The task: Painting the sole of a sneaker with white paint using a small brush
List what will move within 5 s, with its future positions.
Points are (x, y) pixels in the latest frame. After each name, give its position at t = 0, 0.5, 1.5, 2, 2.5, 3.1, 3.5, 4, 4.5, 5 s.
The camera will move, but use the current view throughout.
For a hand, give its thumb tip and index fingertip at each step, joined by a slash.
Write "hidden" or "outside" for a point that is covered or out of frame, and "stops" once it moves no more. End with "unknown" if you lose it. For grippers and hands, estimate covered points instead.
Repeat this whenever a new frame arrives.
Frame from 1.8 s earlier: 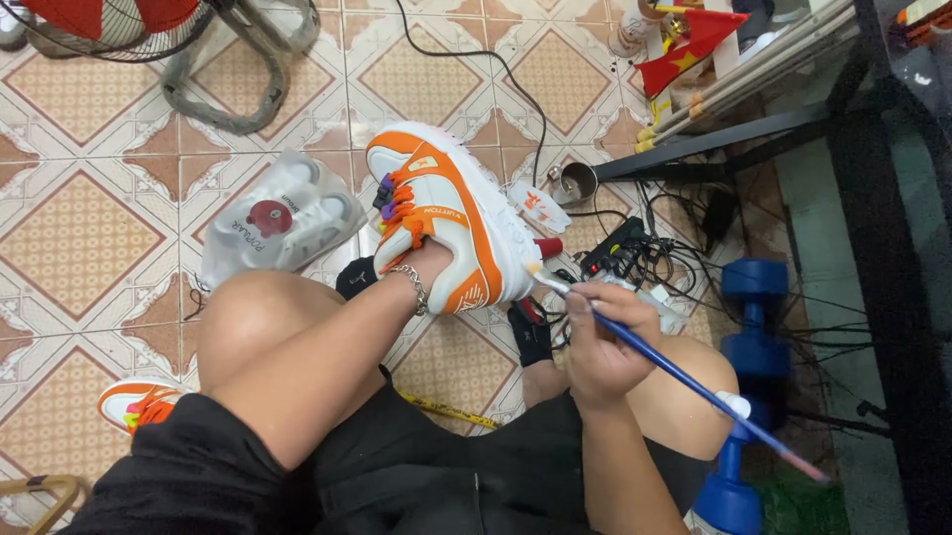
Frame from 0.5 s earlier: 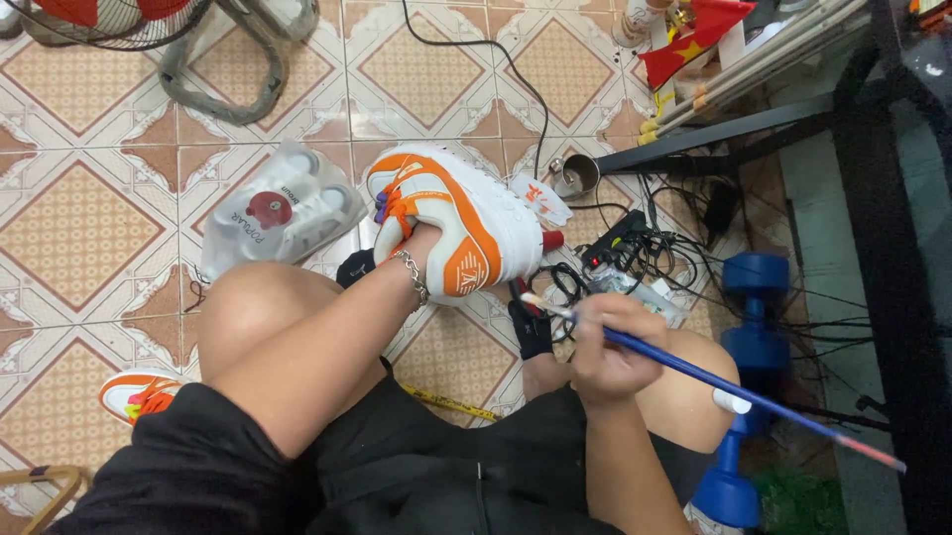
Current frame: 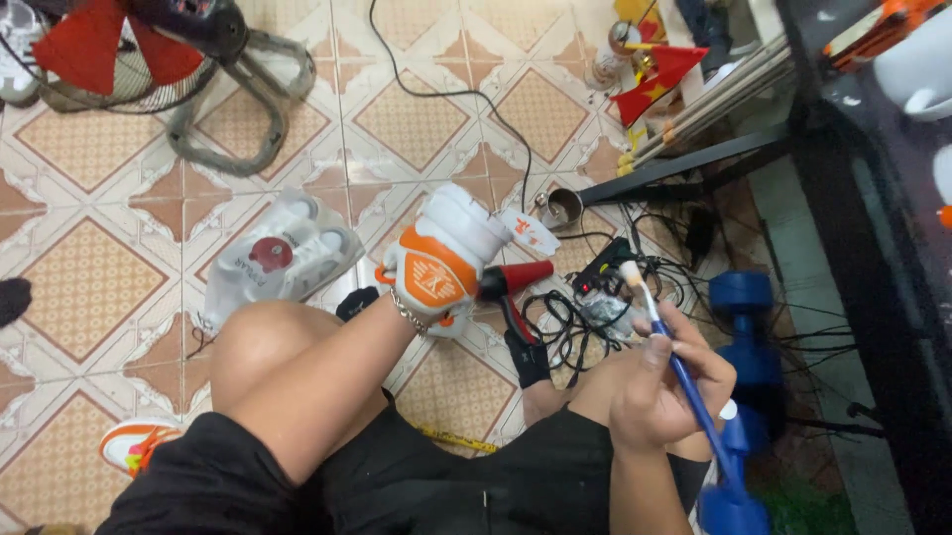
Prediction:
orange and white sneaker: (446, 256) (475, 266) (501, 255) (502, 269) (515, 266) (523, 261) (528, 266) (525, 242) (492, 249) (467, 253)
long blue paintbrush: (684, 379) (510, 329) (519, 315) (932, 520) outside outside outside outside (795, 399) (669, 317)
left hand: (488, 228)/(483, 244) (512, 262)/(508, 267) (491, 288)/(493, 283) (500, 331)/(504, 319) (511, 307)/(505, 290) (520, 313)/(512, 285) (525, 322)/(514, 291) (520, 294)/(490, 287) (506, 207)/(468, 216) (504, 190)/(460, 213)
right hand: (659, 339)/(678, 341) (463, 343)/(577, 245) (490, 307)/(616, 253) (827, 409)/(816, 379) (826, 449)/(892, 451) (788, 431)/(834, 411) (788, 430)/(835, 410) (822, 451)/(902, 454) (693, 334)/(720, 350) (591, 268)/(605, 275)

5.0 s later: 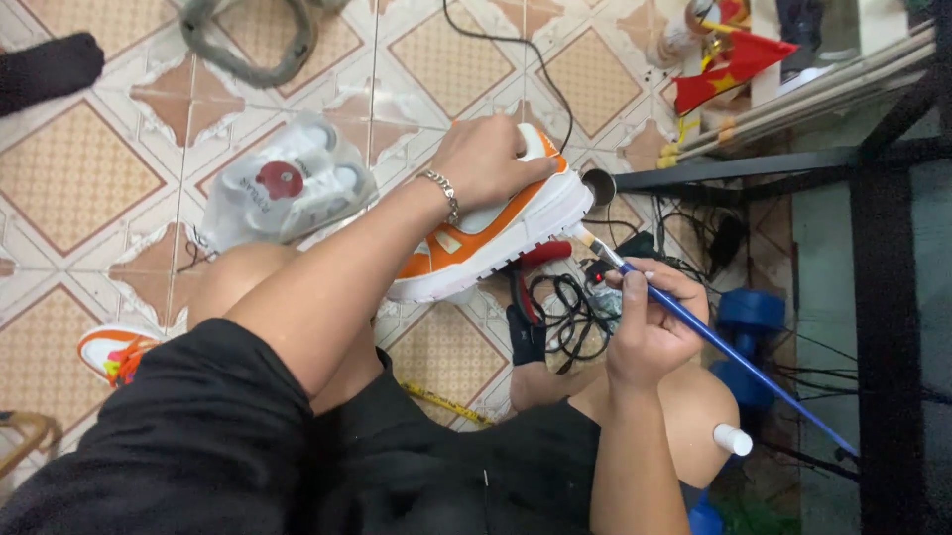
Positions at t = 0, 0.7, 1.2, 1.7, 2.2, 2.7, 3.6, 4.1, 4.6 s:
long blue paintbrush: (714, 342) (683, 329) (687, 340) (654, 344) (660, 356) (649, 356) (651, 370) (694, 361) (699, 373)
left hand: (554, 160)/(500, 177) (559, 180)/(496, 183) (555, 181)/(494, 179) (556, 184)/(497, 182) (556, 186)/(497, 182) (542, 181)/(498, 195) (540, 185)/(496, 199) (537, 188)/(494, 198) (535, 196)/(491, 201)
right hand: (637, 270)/(651, 281) (590, 261)/(607, 266) (601, 260)/(616, 265) (566, 272)/(581, 279) (571, 270)/(582, 279) (562, 271)/(569, 288) (567, 279)/(575, 295) (605, 268)/(612, 288) (597, 276)/(610, 301)

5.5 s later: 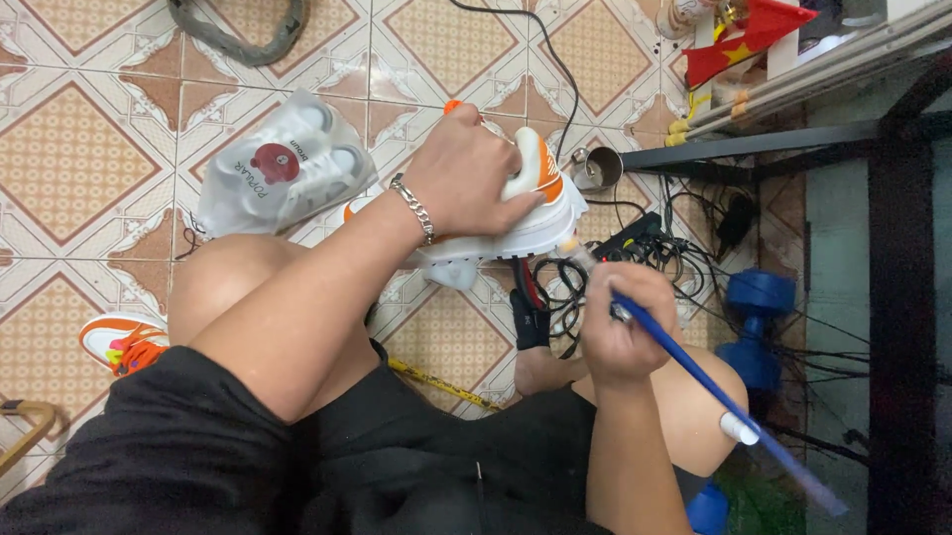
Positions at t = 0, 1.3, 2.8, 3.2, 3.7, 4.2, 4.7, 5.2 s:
long blue paintbrush: (699, 374) (710, 374) (662, 373) (704, 366) (719, 381) (723, 362) (742, 365) (755, 361)
left hand: (539, 200)/(501, 186) (542, 196)/(479, 193) (542, 191)/(476, 188) (537, 199)/(473, 192) (533, 198)/(469, 189) (532, 208)/(471, 201) (525, 212)/(465, 202) (525, 208)/(463, 199)
right hand: (593, 262)/(599, 285) (606, 272)/(620, 283) (568, 275)/(577, 283) (604, 272)/(619, 282) (610, 284)/(627, 296) (617, 271)/(631, 280) (622, 281)/(641, 295) (652, 273)/(670, 287)

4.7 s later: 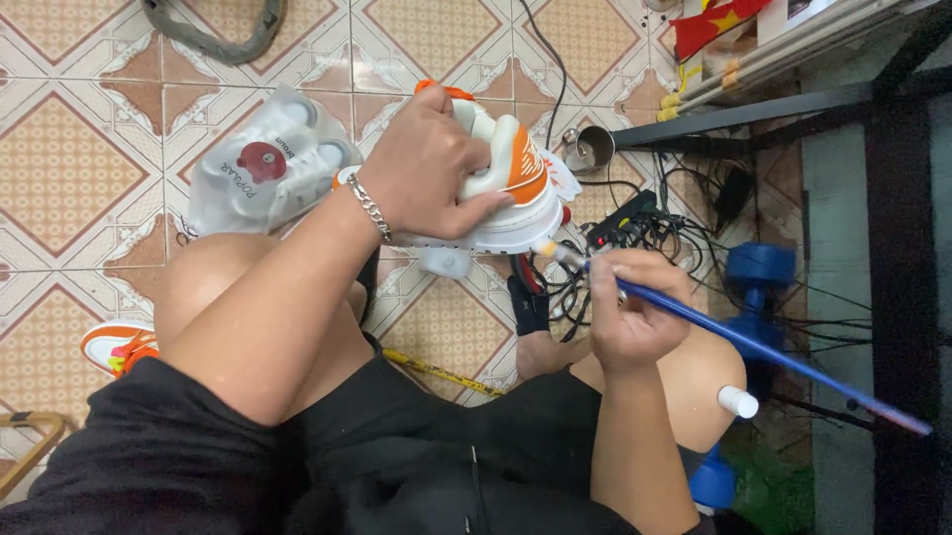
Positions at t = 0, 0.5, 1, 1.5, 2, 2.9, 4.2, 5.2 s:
orange and white sneaker: (476, 187) (479, 185) (476, 186) (478, 185) (479, 185) (496, 176) (493, 193) (497, 204)
long blue paintbrush: (729, 336) (742, 331) (714, 349) (711, 351) (712, 351) (770, 409) outside outside
left hand: (506, 194)/(445, 187) (506, 190)/(442, 185) (505, 191)/(441, 186) (507, 190)/(441, 185) (507, 188)/(440, 185) (505, 185)/(439, 177) (485, 182)/(460, 193) (493, 194)/(470, 200)
right hand: (607, 258)/(626, 271) (636, 248)/(654, 261) (608, 252)/(627, 266) (611, 253)/(628, 266) (613, 253)/(630, 269) (674, 314)/(704, 339) (828, 453)/(838, 466) (813, 444)/(825, 457)

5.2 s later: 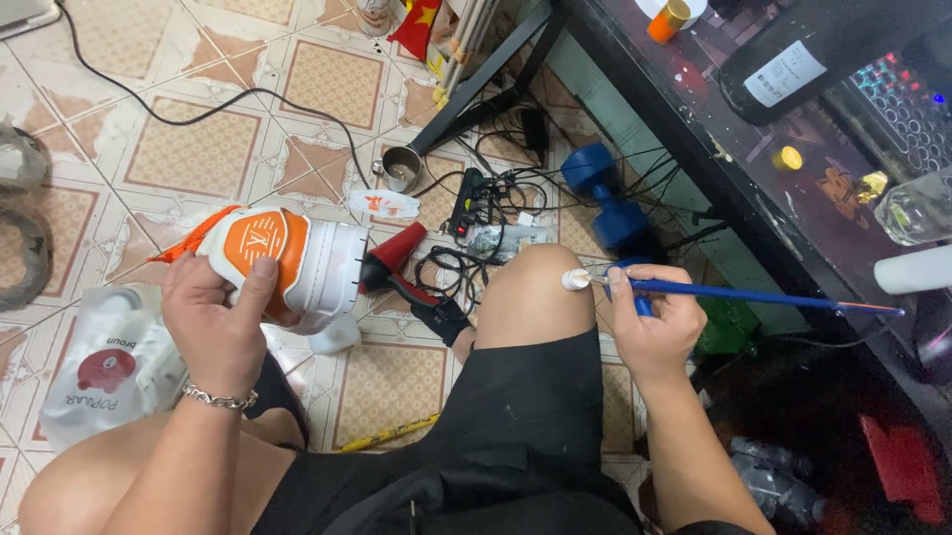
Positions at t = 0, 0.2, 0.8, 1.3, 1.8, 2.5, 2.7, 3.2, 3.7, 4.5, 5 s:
orange and white sneaker: (283, 266) (285, 266) (296, 264) (300, 252) (286, 249) (288, 255) (289, 251) (282, 253) stops
long blue paintbrush: (735, 294) (734, 294) (711, 314) (520, 267) (506, 271) (513, 265) (506, 279) (516, 260) (517, 277) (504, 295) (500, 305)
left hand: (267, 261)/(259, 277) (268, 262)/(260, 275) (286, 264)/(271, 287) (302, 241)/(279, 253) (295, 240)/(276, 243) (301, 249)/(277, 256) (303, 252)/(278, 257) (296, 254)/(271, 257) (297, 254)/(267, 262) (309, 251)/(284, 267) (308, 247)/(282, 267)
right hand: (616, 273)/(630, 275) (617, 273)/(631, 275) (630, 273)/(652, 284) (417, 256)/(451, 268) (400, 248)/(431, 264) (403, 256)/(433, 271) (398, 265)/(435, 281) (411, 250)/(439, 268) (407, 261)/(439, 276) (386, 270)/(421, 287) (394, 272)/(420, 290)

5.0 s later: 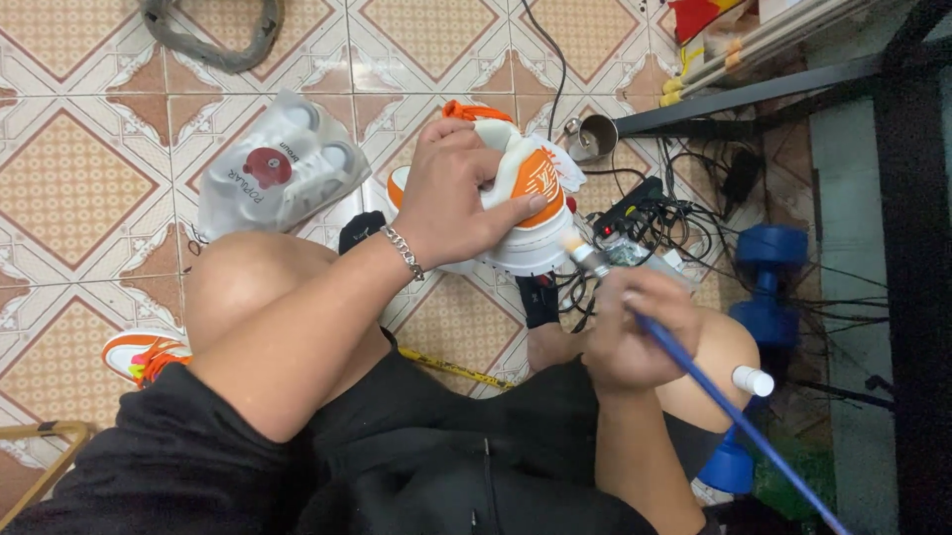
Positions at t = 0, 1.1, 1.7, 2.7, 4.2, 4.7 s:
orange and white sneaker: (506, 190) (498, 185) (500, 190) (501, 192) (497, 212) (498, 212)
long blue paintbrush: (702, 382) (612, 382) (628, 390) (717, 377) outside outside
left hand: (543, 197)/(500, 198) (545, 204)/(499, 201) (547, 207)/(502, 204) (548, 223)/(504, 211) (510, 190)/(468, 204) (516, 192)/(476, 204)
right hand: (604, 272)/(619, 306) (548, 280)/(555, 301) (556, 277)/(567, 300) (601, 260)/(611, 292) (838, 423)/(852, 445) (827, 419)/(840, 441)

